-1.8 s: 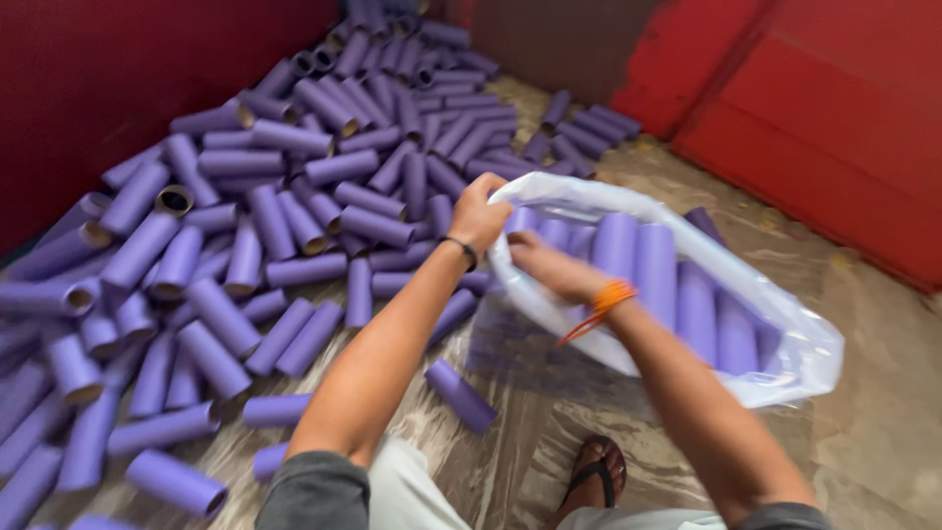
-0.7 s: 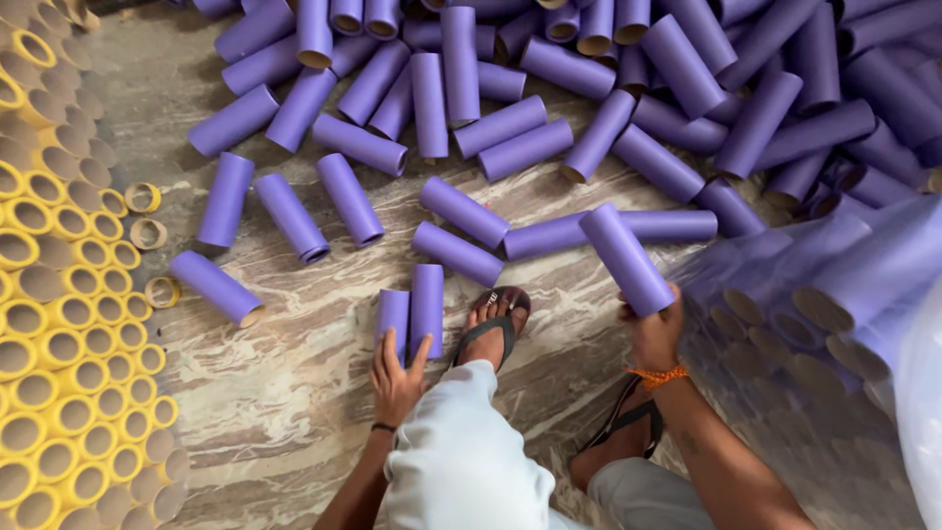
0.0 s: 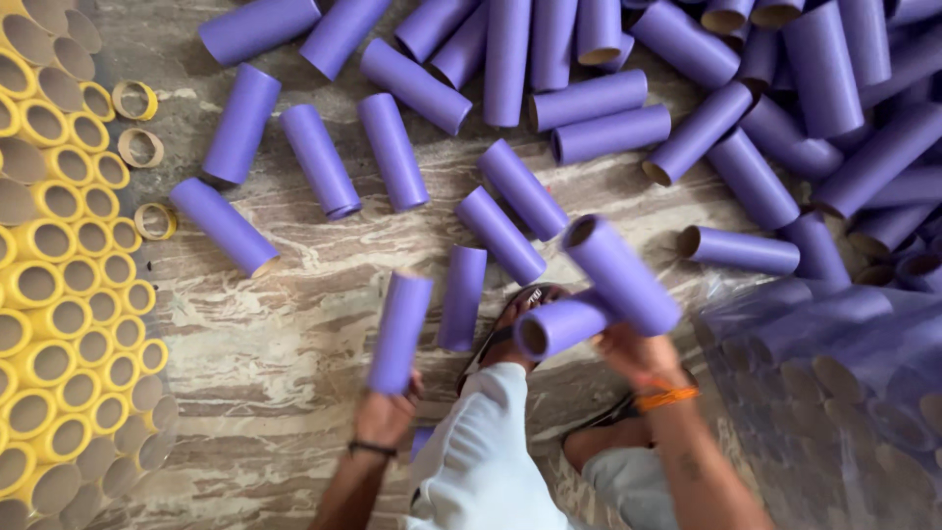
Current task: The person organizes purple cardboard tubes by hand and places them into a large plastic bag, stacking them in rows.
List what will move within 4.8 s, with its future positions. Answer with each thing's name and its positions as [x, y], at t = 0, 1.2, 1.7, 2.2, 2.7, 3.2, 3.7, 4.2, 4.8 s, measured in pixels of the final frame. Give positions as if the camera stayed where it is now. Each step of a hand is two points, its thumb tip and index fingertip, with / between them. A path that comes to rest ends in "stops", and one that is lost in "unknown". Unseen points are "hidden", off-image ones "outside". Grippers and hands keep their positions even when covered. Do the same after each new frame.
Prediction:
large clear plastic bag: [839, 397] [839, 397] [839, 397] [839, 397] [839, 397] [839, 397] [839, 397] [839, 397] [923, 493]
bunch of purple cardboard tubes: [601, 294] [749, 187] [833, 126] outside [755, 299] [877, 482] hidden hidden hidden
bunch of purple cardboard tubes: [399, 333] [558, 211] [554, 194] [512, 52] [507, 247] [503, 246] hidden hidden hidden
left hand: [400, 363]/[405, 353] [493, 234]/[503, 218] [497, 215]/[502, 200] [474, 114]/[464, 104] [459, 271]/[474, 254] [465, 253]/[481, 225] outside outside outside
right hand: [626, 296]/[609, 289] [735, 235]/[719, 219] [802, 202]/[797, 188] [648, 46]/[668, 20] [696, 327]/[696, 290] [737, 421]/[746, 390] outside outside outside

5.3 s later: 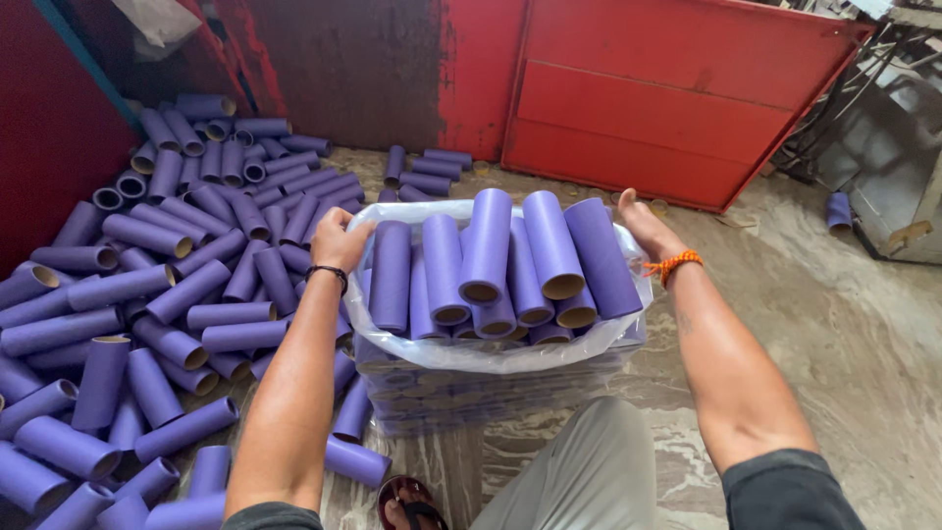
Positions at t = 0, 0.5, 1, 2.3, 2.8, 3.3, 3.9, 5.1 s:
large clear plastic bag: [497, 317] [500, 311] [500, 308] [518, 303] [488, 311] stops
bunch of purple cardboard tubes: hidden hidden hidden hidden [321, 485] [299, 485] [293, 509] outside
left hand: [368, 222]/[353, 229] [353, 234]/[342, 234] [325, 288]/[322, 291] [281, 252]/[272, 243] outside outside outside outside
right hand: [615, 193]/[599, 219] [627, 205]/[638, 193] [681, 284]/[672, 284] [385, 319]/[360, 312] [377, 486]/[324, 499] [333, 476]/[327, 472] [334, 506]/[321, 480] [321, 500]/[313, 497]

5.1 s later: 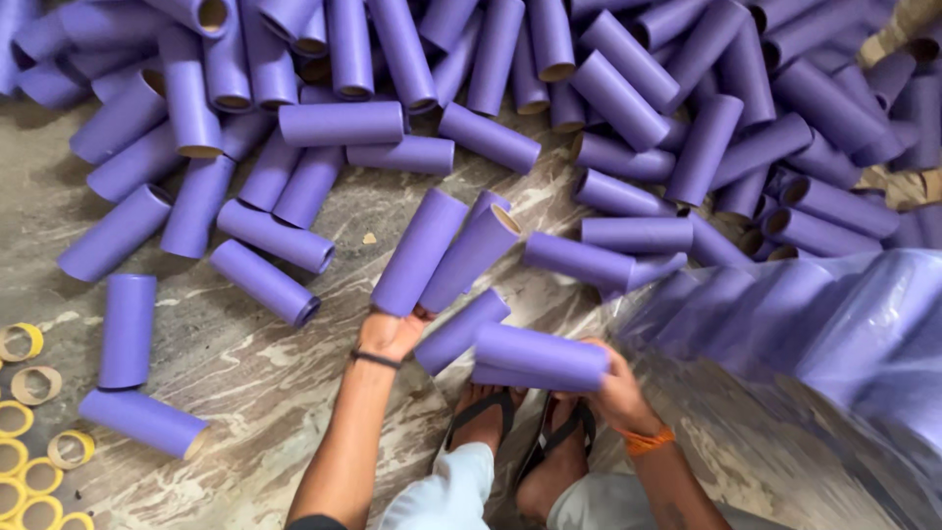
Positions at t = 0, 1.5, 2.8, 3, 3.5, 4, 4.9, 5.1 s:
large clear plastic bag: [802, 375] [802, 375] [802, 375] [802, 375] [802, 375] [802, 375] [821, 383] [823, 373]
bunch of purple cardboard tubes: [539, 359] [590, 56] [603, 103] [566, 262] [713, 524] outside outside outside
bunch of purple cardboard tubes: [446, 253] [481, 264] [465, 245] [433, 295] [386, 395] outside outside outside
left hand: [402, 280]/[415, 269] [430, 272]/[445, 261] [455, 281]/[471, 270] [453, 308]/[459, 310] [392, 361]/[407, 341] outside outside outside
right hand: [575, 361]/[565, 343] [621, 96]/[600, 85] [616, 167]/[624, 138] [569, 284]/[547, 260] outside outside outside outside

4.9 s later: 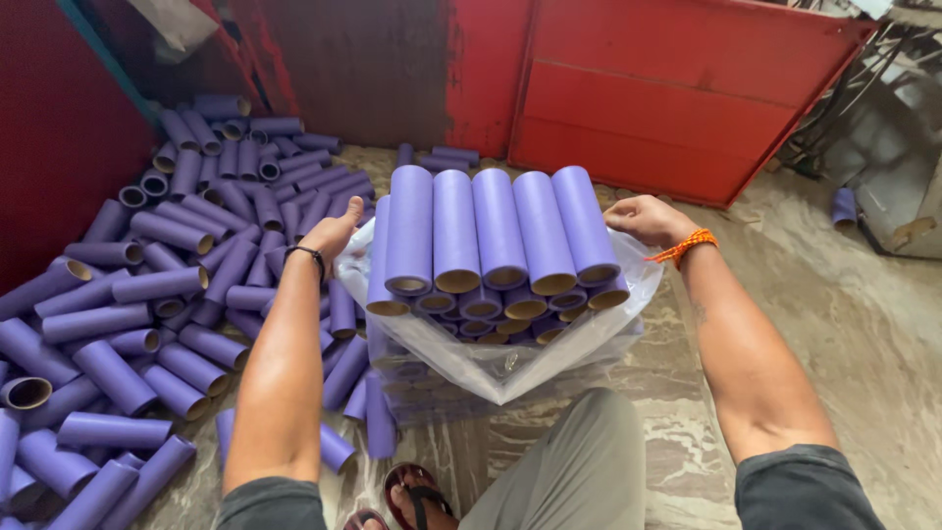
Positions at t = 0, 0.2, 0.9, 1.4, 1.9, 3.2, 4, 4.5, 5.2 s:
large clear plastic bag: [500, 317] [497, 311] [502, 329] [521, 278] [515, 298] [490, 288] [485, 297] [522, 294] [522, 294]
bunch of purple cardboard tubes: hidden hidden hidden hidden hidden hidden hidden [412, 472] [280, 466]
left hand: [357, 196]/[364, 237] [367, 186]/[364, 222] [353, 308]/[351, 269] [356, 201]/[367, 217] [318, 195]/[321, 181] [629, 279]/[628, 241] [652, 271]/[650, 265] [306, 438]/[295, 417] outside
right hand: [608, 222]/[604, 224] [605, 224]/[605, 219] [636, 276]/[618, 266] [606, 186]/[606, 177] [390, 241]/[400, 212] [724, 214]/[710, 206] [708, 204]/[706, 187] [477, 474]/[433, 458] [339, 484]/[306, 482]

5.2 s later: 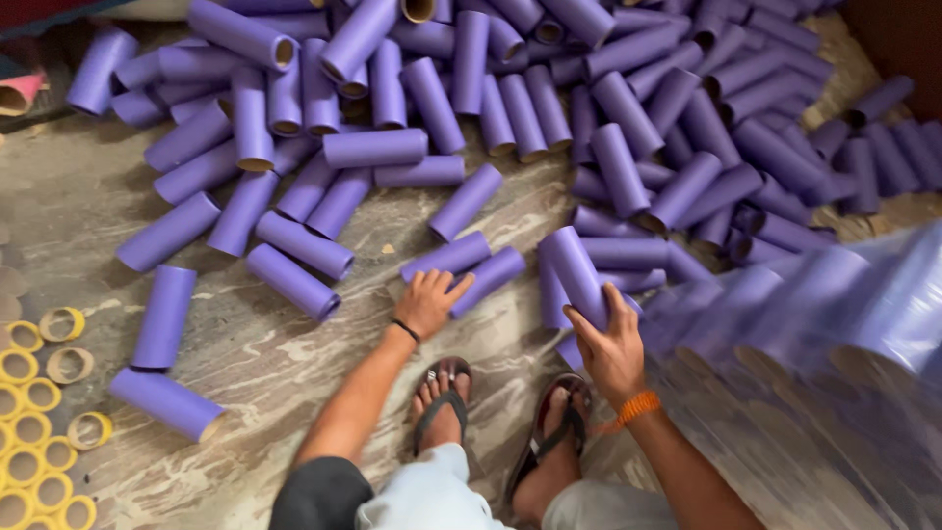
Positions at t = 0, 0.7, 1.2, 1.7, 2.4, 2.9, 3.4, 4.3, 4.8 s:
large clear plastic bag: [810, 368] [810, 368] [810, 368] [810, 368] [810, 368] [810, 368] [810, 368] [810, 368] [773, 363]
bunch of purple cardboard tubes: [571, 280] [578, 201] [567, 169] [554, 53] [546, 54] [557, 255] outside hidden hidden
bunch of purple cardboard tubes: [464, 269] [427, 235] [460, 214] [403, 112] [471, 137] [448, 263] [594, 313] outside outside
left hand: [445, 297]/[467, 279] [404, 261]/[409, 244] [423, 238]/[422, 224] [374, 130]/[370, 116] [425, 154]/[435, 141] [459, 274]/[468, 275] unknown
right hand: [582, 338]/[572, 312] [594, 233]/[564, 224] [587, 199]/[567, 197] [561, 101]/[569, 93] [551, 123]/[563, 110] [542, 276]/[530, 262] outside outside outside

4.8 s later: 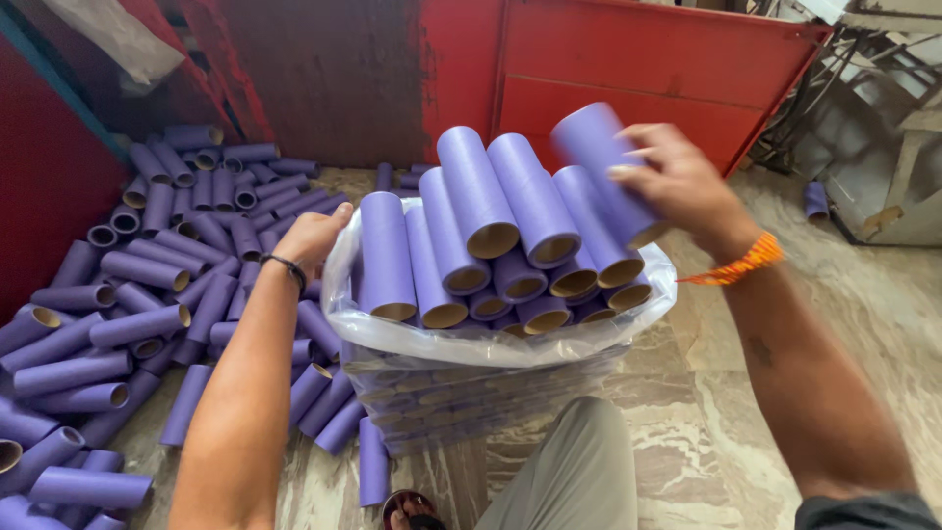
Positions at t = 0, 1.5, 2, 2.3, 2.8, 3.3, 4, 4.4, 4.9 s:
large clear plastic bag: [493, 331] [503, 303] [463, 287] [460, 289] [484, 285] [483, 286] [503, 293] [511, 289] [477, 294]
purple cardboard tube: [611, 174] [565, 187] [565, 187] [569, 176] [619, 196] [609, 211] hidden hidden hidden
purple cardboard tube: [477, 191] [477, 191] [477, 191] [477, 191] [477, 191] [477, 191] [477, 191] [417, 208] [290, 295]
left hand: [345, 207]/[355, 237] [334, 223]/[338, 229] [586, 281]/[536, 176] [560, 242]/[571, 175] [631, 219]/[629, 206] [640, 242]/[635, 229] [644, 256]/[640, 219] [313, 243]/[314, 240] [266, 212]/[262, 204]
right hand: [623, 169]/[626, 143] [649, 202]/[631, 200] [633, 168]/[627, 148] [607, 171]/[600, 159] [687, 150]/[680, 143] [699, 154]/[694, 131] [675, 178]/[694, 139] [442, 251]/[410, 204] [323, 284]/[292, 252]

